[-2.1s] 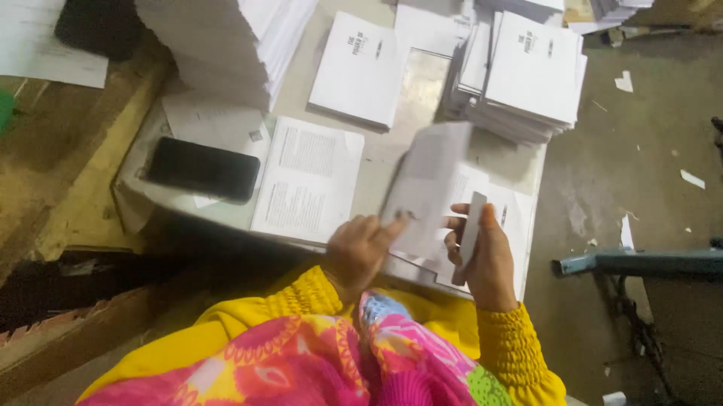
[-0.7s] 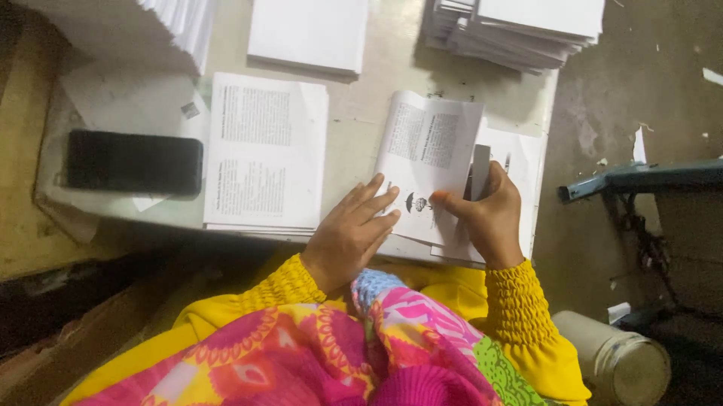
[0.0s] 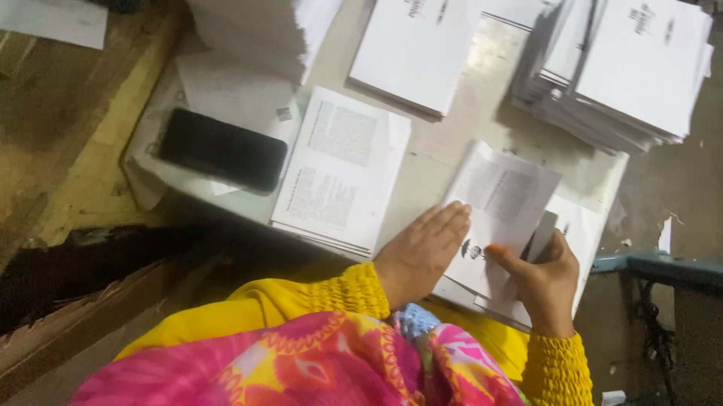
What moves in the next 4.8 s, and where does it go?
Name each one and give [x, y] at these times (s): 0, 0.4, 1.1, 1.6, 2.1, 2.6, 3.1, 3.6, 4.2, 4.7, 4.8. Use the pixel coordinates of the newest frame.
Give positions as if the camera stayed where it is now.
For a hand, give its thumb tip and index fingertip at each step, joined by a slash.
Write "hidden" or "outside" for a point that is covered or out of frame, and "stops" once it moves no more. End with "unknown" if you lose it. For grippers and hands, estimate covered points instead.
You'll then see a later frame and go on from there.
flat folding stick: [541, 237] [540, 234] [540, 235] [541, 234] [549, 260] [547, 266] hidden hidden hidden hidden hidden
left hand: [448, 249]/[471, 224] [449, 251]/[471, 220] [447, 249]/[468, 217] [447, 251]/[465, 213] [454, 256]/[469, 216] [461, 264]/[469, 222] [457, 264]/[468, 220] [444, 252]/[442, 243] [438, 242]/[430, 238] [452, 218]/[455, 191] [448, 235]/[457, 192]
right hand: [479, 251]/[519, 237] [489, 246]/[516, 222] [490, 246]/[516, 224] [490, 244]/[518, 221] [492, 270]/[536, 245] [493, 274]/[537, 248] [481, 249]/[475, 227] [447, 218]/[441, 199] [456, 217]/[441, 197] [422, 282]/[412, 260] [401, 308]/[398, 269]

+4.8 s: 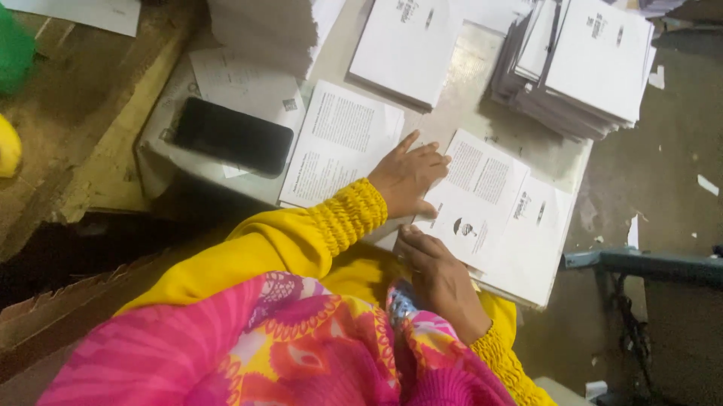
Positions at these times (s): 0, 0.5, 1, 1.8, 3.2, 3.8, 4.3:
flat folding stick: hidden [447, 206] [433, 183] hidden [647, 286] [520, 227] [390, 189]
folded sheet with umbrella picture: [476, 198] [472, 199] [473, 188] [467, 195] [508, 230] hidden hidden
folded title sheet: [529, 237] [529, 237] [529, 237] [529, 237] [593, 248] [528, 236] [528, 236]
bundle of folded text pages: [341, 147] [341, 147] [341, 147] [341, 147] [341, 147] [346, 160] [352, 162]
left hand: [439, 214]/[445, 175] [422, 237]/[442, 179] [418, 231]/[412, 204] [437, 169]/[446, 162] [472, 271]/[493, 225] [307, 191]/[297, 155] [311, 201]/[297, 167]
right hand: [398, 280]/[395, 244] [449, 216]/[448, 195] [436, 188]/[443, 190] [452, 175]/[453, 178] [600, 279]/[616, 268] [494, 234]/[504, 220] [367, 208]/[393, 184]

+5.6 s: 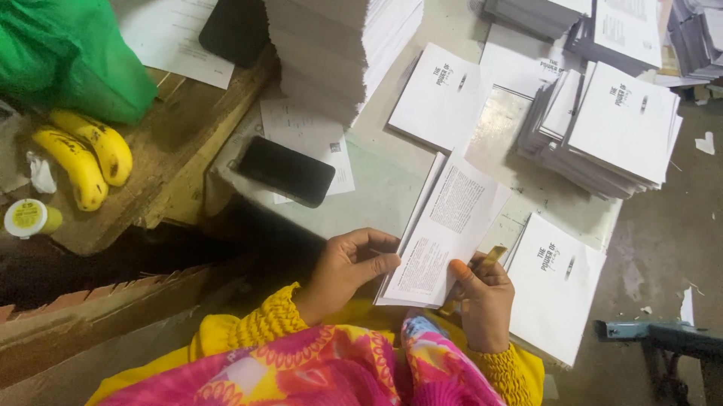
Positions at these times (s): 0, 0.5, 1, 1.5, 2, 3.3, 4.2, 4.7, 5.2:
flat folding stick: [488, 262] [485, 260] [485, 261] [557, 284] [657, 371] outside [582, 245] [520, 178] [487, 129]
folded title sheet: [550, 286] [550, 286] [550, 286] [550, 286] [595, 329] [670, 334] [513, 254] [469, 133] [441, 101]
bundle of folded text pages: [443, 231] [443, 240] [435, 241] [424, 243] [436, 250] [476, 259] hidden hidden hidden
left hand: [396, 262]/[402, 248] [407, 271]/[414, 250] [415, 273]/[400, 237] [409, 250]/[401, 223] [430, 259]/[418, 231] [465, 255]/[478, 244] [487, 247]/[477, 219] [433, 145]/[417, 128] [388, 186]/[379, 154]
right hand: [457, 263]/[467, 262] [452, 267]/[464, 268] [448, 269]/[464, 258] [522, 273]/[542, 273] [600, 349]/[624, 354] [660, 365]/outside [508, 268]/[524, 261] [473, 183]/[497, 164] [449, 129]/[467, 128]

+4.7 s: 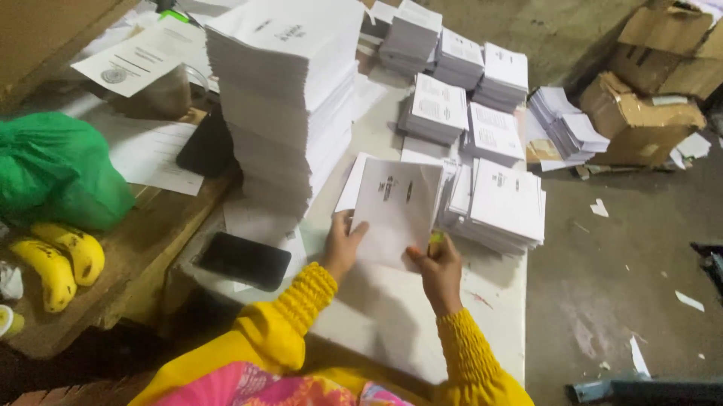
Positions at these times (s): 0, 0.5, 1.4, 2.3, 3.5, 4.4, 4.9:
flat folding stick: [436, 241] [410, 208] [423, 215] hidden hidden [499, 326] [512, 345]
folded title sheet: [395, 212] [372, 190] [380, 191] [369, 200] stops
folded title sheet: hidden hidden hidden hidden [520, 267] [463, 297] [462, 314]
left hand: [369, 224]/[356, 212] [336, 260]/[326, 235] [346, 261]/[340, 236] [365, 262]/[365, 239] [455, 270]/[446, 276] [424, 298]/[417, 297] [399, 309]/[396, 320]
right hand: [402, 249]/[418, 233] [381, 211]/[396, 209] [393, 220]/[410, 204] [428, 238]/[435, 239] [499, 306]/[508, 305] [465, 318]/[483, 316] [470, 338]/[479, 337]

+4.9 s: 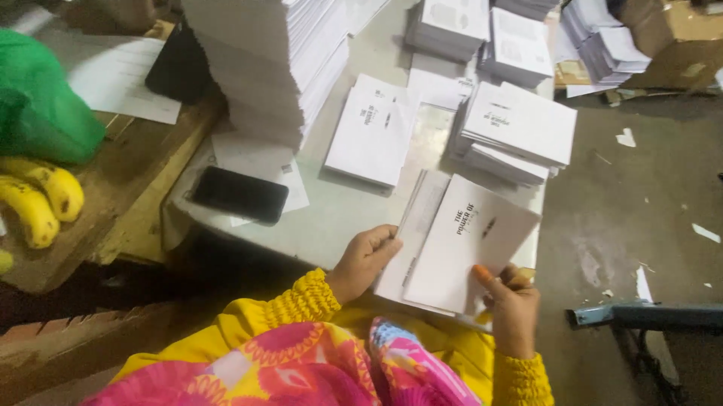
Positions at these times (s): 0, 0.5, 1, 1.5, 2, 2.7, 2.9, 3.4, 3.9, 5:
flat folding stick: [520, 277] [504, 265] [424, 276] [499, 281] [498, 281] [498, 281] [497, 281] [508, 265] [503, 257] [501, 254]
folded title sheet: [469, 246] [488, 260] [514, 248] stops
folded sheet with umbrella picture: [409, 239] [349, 231] [349, 230] [396, 215] [432, 238] [436, 238] [461, 234] [471, 256] [471, 251] [470, 245]
left hand: [401, 242]/[398, 252] [323, 233]/[323, 209] [336, 267]/[337, 259] [350, 225]/[332, 202] [383, 256]/[386, 234] [387, 257]/[389, 238] [440, 281]/[456, 275] [441, 288]/[456, 273] [438, 289]/[453, 269] [431, 279]/[448, 249]
right hand: [476, 271]/[486, 270] [483, 265]/[502, 254] [407, 288]/[403, 279] [459, 275]/[477, 260] [419, 287]/[403, 260] [435, 318]/[411, 298] [482, 288]/[469, 260] [457, 263]/[478, 268] [449, 262]/[474, 265] [459, 263]/[473, 255]

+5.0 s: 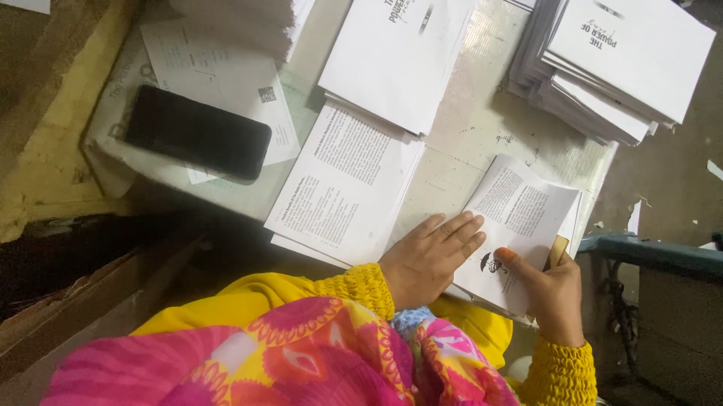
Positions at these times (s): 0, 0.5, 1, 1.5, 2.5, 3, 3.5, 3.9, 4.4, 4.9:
flat folding stick: [557, 251] [560, 268] [555, 284] [553, 287] [502, 272] [461, 245] [479, 212] [464, 258] [497, 309] [447, 252]
left hand: [457, 268]/[486, 236] [460, 258]/[484, 243] [461, 270]/[488, 256] [461, 271]/[488, 263] [464, 273]/[483, 262] [455, 270]/[454, 267] [459, 269]/[459, 265] [462, 218]/[474, 215] [450, 275]/[479, 216] [442, 272]/[440, 249]
right hand: [498, 255]/[515, 242] [508, 279]/[542, 264] [508, 291]/[542, 265] [508, 296]/[540, 266] [495, 289]/[501, 254] [461, 247]/[462, 223] [499, 199]/[483, 179] [452, 260]/[452, 234] [490, 309]/[471, 290] [456, 262]/[452, 253]

